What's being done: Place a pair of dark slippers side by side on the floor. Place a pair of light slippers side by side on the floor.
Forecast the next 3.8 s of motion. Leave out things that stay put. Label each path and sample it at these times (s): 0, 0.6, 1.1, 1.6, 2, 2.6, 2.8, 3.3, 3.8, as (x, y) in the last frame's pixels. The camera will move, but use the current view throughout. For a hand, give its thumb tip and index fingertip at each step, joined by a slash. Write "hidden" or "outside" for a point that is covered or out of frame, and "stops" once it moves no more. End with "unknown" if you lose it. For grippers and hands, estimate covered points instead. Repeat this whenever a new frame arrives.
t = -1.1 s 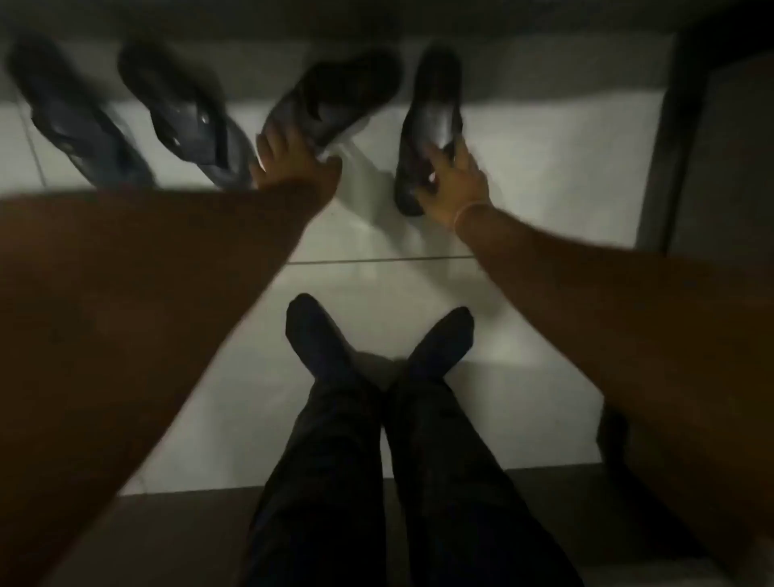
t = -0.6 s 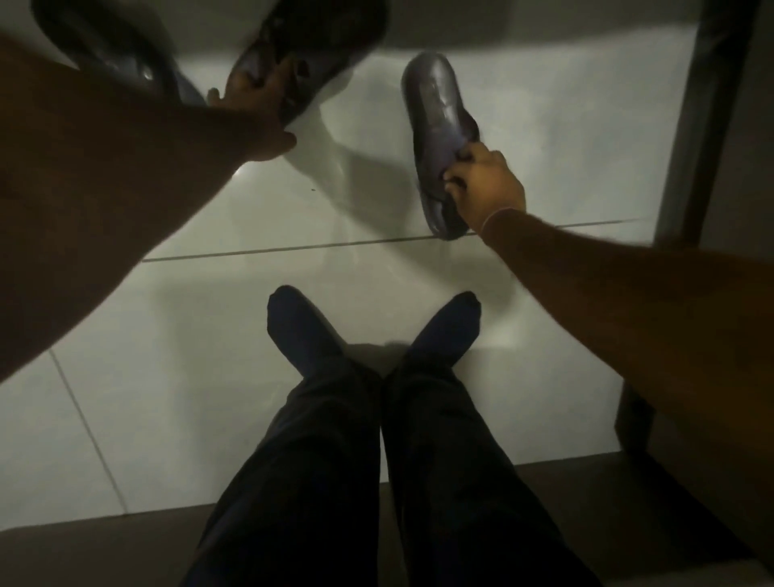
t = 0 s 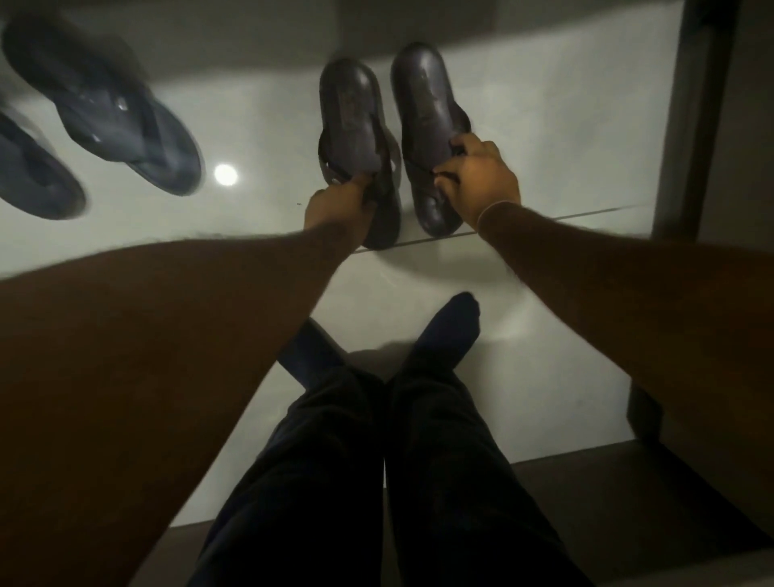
dark brown flip-flop: (432, 137) (432, 135) (423, 124) stops
blue-grey flip-flop: (27, 167) (27, 167) (27, 167) (27, 167) (27, 167) outside (21, 164) (51, 210) (54, 209)
blue-grey flip-flop: (103, 105) (103, 105) (103, 105) (103, 105) (103, 105) (106, 110) (150, 120) (121, 222) (87, 202)
left hand: (373, 201)/(371, 182) (386, 195)/(381, 165) (233, 197)/(192, 131) outside outside (2, 195)/outside (9, 211)/(21, 198) (32, 254)/(38, 242) (46, 253)/(38, 238)
right hand: (438, 182)/(444, 167) (434, 183)/(438, 160) (387, 198)/(410, 123) (230, 240)/(220, 136) (163, 265)/(177, 199) (141, 148)/(125, 111) (168, 165)/(169, 138) (130, 259)/(136, 239) (91, 238)/(100, 223)

